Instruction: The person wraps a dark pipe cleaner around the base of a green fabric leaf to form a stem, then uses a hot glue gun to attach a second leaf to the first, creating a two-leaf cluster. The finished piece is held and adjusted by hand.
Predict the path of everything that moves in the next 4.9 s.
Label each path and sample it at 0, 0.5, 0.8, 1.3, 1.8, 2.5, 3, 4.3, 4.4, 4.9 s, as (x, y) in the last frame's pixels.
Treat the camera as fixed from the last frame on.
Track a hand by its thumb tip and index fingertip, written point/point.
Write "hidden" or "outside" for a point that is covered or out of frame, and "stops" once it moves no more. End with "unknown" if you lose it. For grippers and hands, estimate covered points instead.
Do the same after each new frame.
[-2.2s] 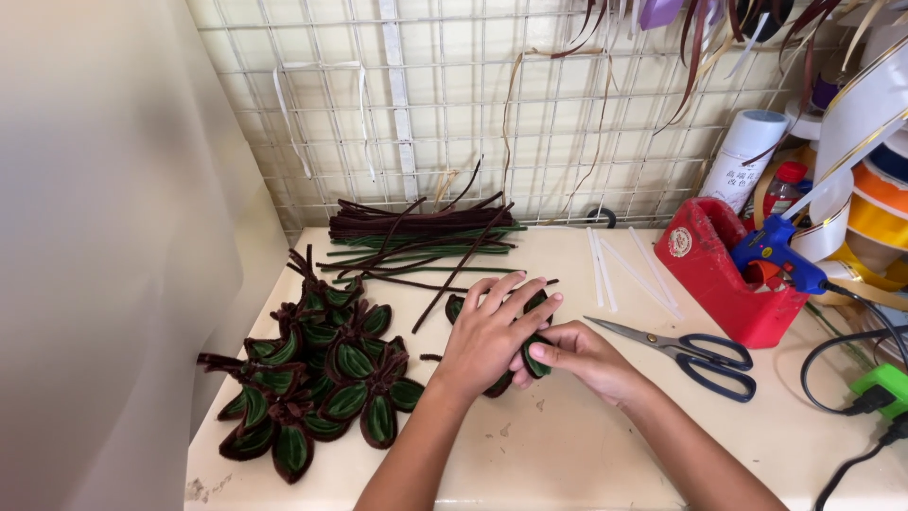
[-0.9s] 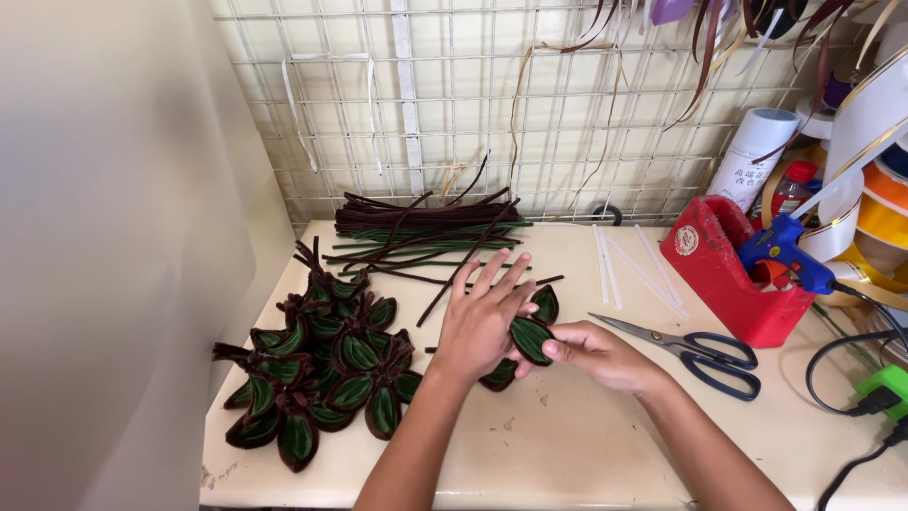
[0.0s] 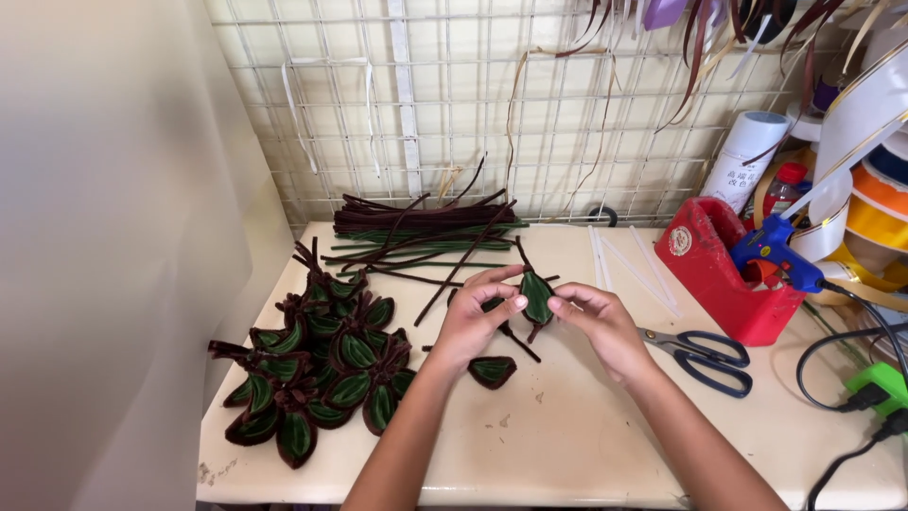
green leaf with dark brown edge and stem: (535, 297) (530, 313) (527, 297) (550, 317) (574, 293) (570, 336) stops
green leaf with dark brown edge and stem: (491, 370) (491, 370) (491, 370) (491, 370) (491, 370) (513, 370) (516, 317) (531, 296) (526, 296) (522, 290)
left hand: (528, 300)/(523, 301) (513, 303)/(525, 291) (540, 311)/(539, 336) (556, 347)/(561, 367) (543, 332)/(536, 329) (520, 389)/(502, 386) (506, 306)/(507, 300) (536, 284)/(559, 304) (542, 288)/(554, 291) (532, 303)/(529, 286)
right hand: (551, 302)/(545, 300) (553, 306)/(542, 317) (544, 310)/(544, 284) (537, 325)/(534, 304) (560, 294)/(557, 272) (571, 323)/(572, 302) (552, 322)/(543, 306) (533, 320)/(526, 320) (539, 314)/(526, 319) (737, 247)/(757, 228)

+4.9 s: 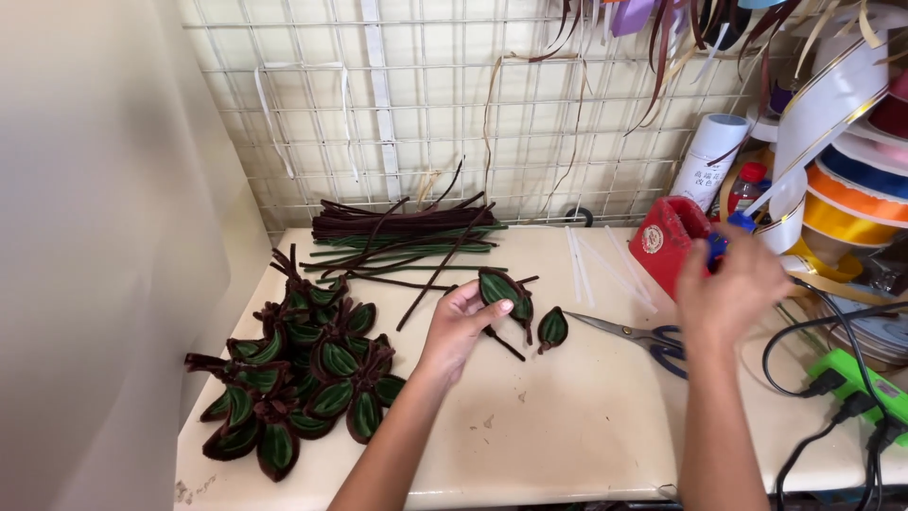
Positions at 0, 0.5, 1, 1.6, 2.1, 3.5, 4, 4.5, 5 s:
green leaf with dark brown edge and stem: (501, 292) (488, 279) (471, 271) (470, 271) (467, 268) (455, 262) (450, 261) (466, 269) (463, 266)
blue hot glue gun: (728, 238) (737, 240) (691, 217) (578, 286) (575, 289) (564, 294) (560, 292) (594, 269) (764, 286)
left hand: (511, 305)/(508, 289) (495, 291)/(486, 268) (475, 284)/(470, 269) (473, 279)/(468, 266) (469, 278)/(465, 267) (453, 269)/(454, 267) (447, 268)/(447, 267) (464, 274)/(463, 276) (462, 274)/(455, 278)
right hand: (702, 245)/(719, 227) (739, 250)/(766, 266) (670, 229)/(698, 227) (577, 290)/(551, 303) (570, 287)/(554, 312) (564, 294)/(562, 320) (554, 286)/(546, 313) (614, 267)/(570, 281) (816, 289)/(764, 275)

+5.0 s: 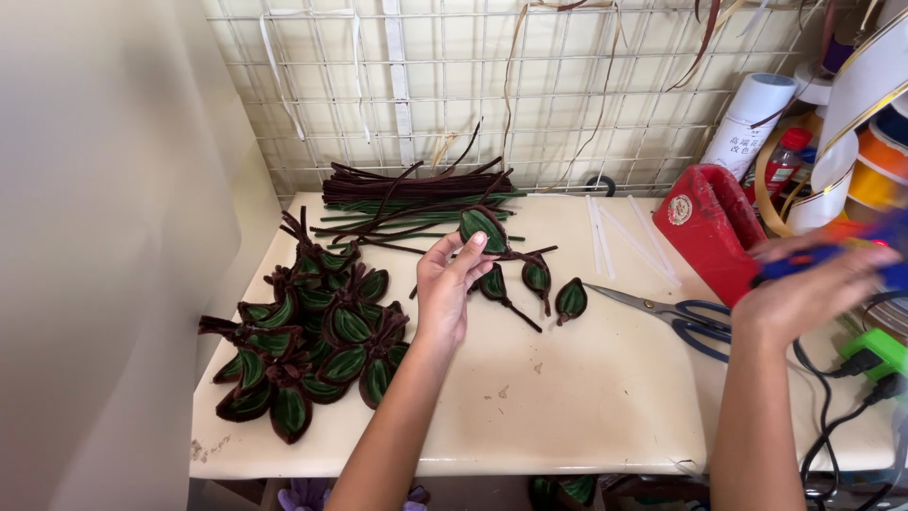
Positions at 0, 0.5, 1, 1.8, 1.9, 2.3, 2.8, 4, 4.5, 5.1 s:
green leaf with dark brown edge and stem: (482, 230) (481, 230) (477, 231) (481, 231) (480, 232) (472, 229) (474, 230) (511, 247) (532, 263) (536, 266)
blue hot glue gun: (823, 257) (593, 268) (680, 217) (625, 254) (623, 252) (610, 261) (618, 258) (635, 253) (624, 259) (628, 257)
left hand: (481, 238)/(474, 243) (487, 240)/(479, 237) (487, 238)/(481, 239) (483, 236)/(480, 236) (480, 239)/(479, 238) (472, 233)/(471, 236) (473, 235)/(472, 236) (501, 253)/(508, 252) (522, 267)/(528, 270) (527, 268)/(532, 273)
right hand: (880, 262)/(815, 247) (607, 267)/(610, 303) (694, 220)/(656, 243) (628, 257)/(605, 277) (625, 256)/(611, 278) (601, 255)/(616, 301) (617, 252)/(620, 293) (665, 243)/(608, 291) (653, 251)/(600, 302) (659, 247)/(602, 298)

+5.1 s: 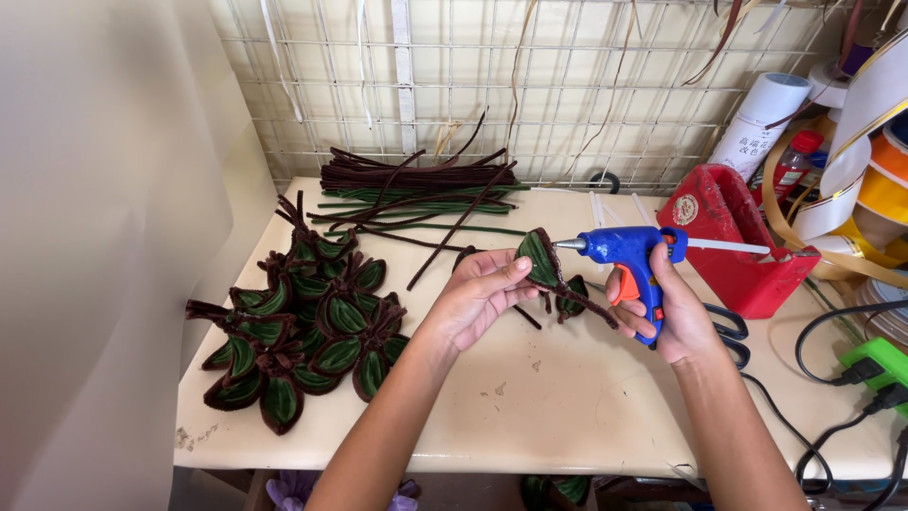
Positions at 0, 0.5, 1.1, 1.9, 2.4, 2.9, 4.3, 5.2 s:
green leaf with dark brown edge and stem: (572, 298) (572, 298) (572, 298) (572, 298) (572, 298) (572, 298) (572, 298) (565, 273)
green leaf with dark brown edge and stem: (539, 258) (533, 250) (503, 225) (522, 240) (524, 242) (516, 236) (485, 229) (473, 233)
blue hot glue gun: (633, 253) (639, 253) (633, 252) (636, 248) (668, 232) (745, 220) (811, 193) (787, 225)
left hand: (530, 260)/(535, 266) (523, 256)/(528, 255) (496, 239)/(499, 233) (523, 251)/(522, 248) (523, 252)/(519, 247) (514, 248)/(513, 247) (478, 227)/(483, 225) (466, 220)/(468, 215)
right hand: (666, 244)/(605, 294) (671, 243)/(609, 293) (655, 247)/(606, 285) (659, 244)/(606, 282) (673, 234)/(632, 257) (749, 234)/(710, 279) (809, 196)/(847, 248) (600, 287)/(603, 273)

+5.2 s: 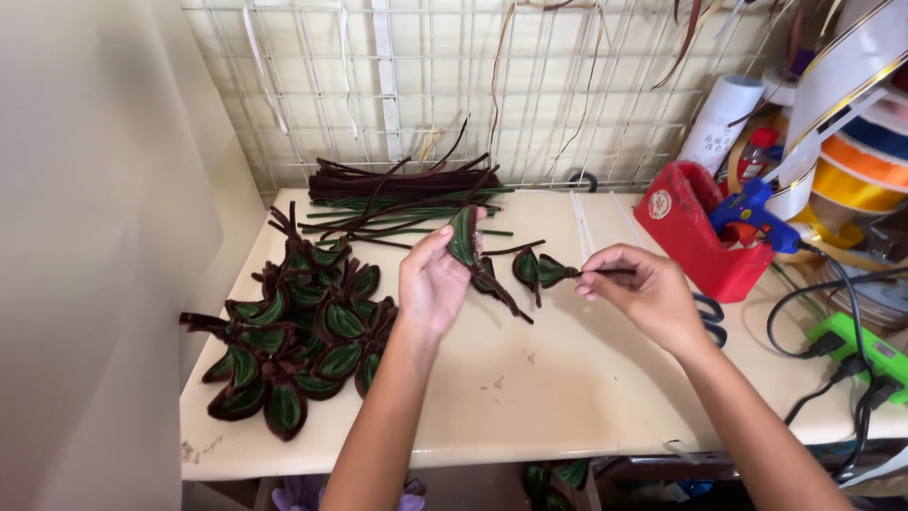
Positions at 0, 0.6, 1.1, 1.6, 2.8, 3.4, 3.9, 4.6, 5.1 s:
green leaf with dark brown edge and stem: (552, 271) (498, 270) (470, 296) (465, 290) (468, 300) (595, 177) (554, 210) (547, 230) (535, 234)
green leaf with dark brown edge and stem: (464, 237) (447, 215) (441, 217) (435, 212) (446, 214) (461, 212) (475, 221) (479, 231) (489, 235)
left hand: (456, 225)/(458, 220) (427, 232)/(442, 218) (424, 232)/(439, 227) (415, 231)/(430, 228) (427, 231)/(442, 226) (442, 228)/(454, 222) (458, 228)/(467, 231) (468, 235)/(473, 239) (479, 237)/(484, 246)
right hand: (585, 282)/(587, 269) (533, 298)/(534, 289) (508, 325)/(508, 312) (594, 288)/(591, 277) (484, 347)/(474, 312) (574, 209)/(583, 196) (547, 237)/(552, 231) (557, 241)/(554, 241) (539, 243)/(543, 233)

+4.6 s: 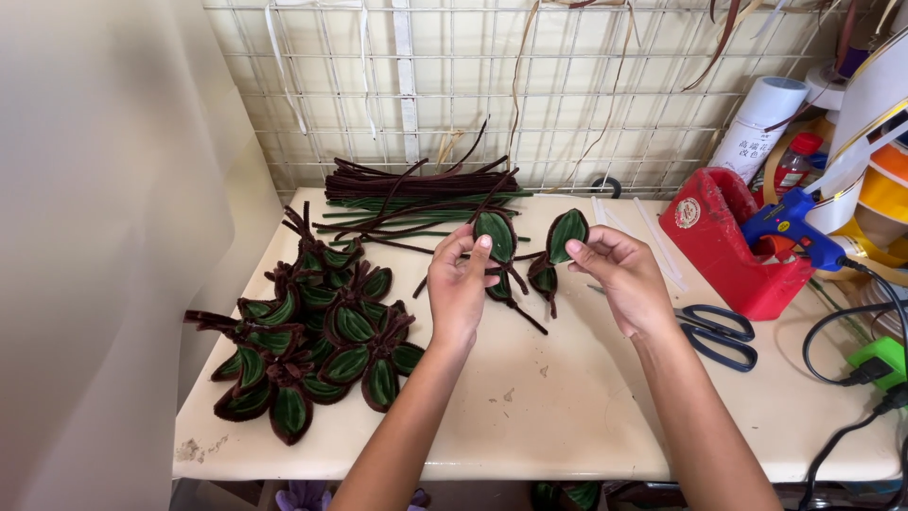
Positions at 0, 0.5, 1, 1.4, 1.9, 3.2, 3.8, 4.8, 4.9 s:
green leaf with dark brown edge and stem: (566, 237) (552, 240) (551, 241) (549, 244) (549, 244) (594, 286) (596, 259) (593, 281) (593, 284)
green leaf with dark brown edge and stem: (494, 236) (504, 240) (504, 240) (505, 242) (507, 243) (551, 280) (521, 244) (537, 270) (542, 272)
left hand: (483, 239)/(488, 244) (493, 242)/(499, 251) (494, 242)/(498, 254) (495, 243)/(499, 255) (497, 244)/(500, 252) (523, 282)/(536, 276) (503, 254)/(515, 251) (512, 271)/(527, 265) (518, 282)/(532, 285)
right hand: (576, 248)/(573, 248) (557, 250)/(561, 239) (556, 249)/(562, 242) (553, 251)/(559, 245) (551, 252)/(558, 246) (595, 287)/(601, 287) (580, 270)/(584, 258) (590, 291)/(589, 279) (591, 293)/(590, 286)

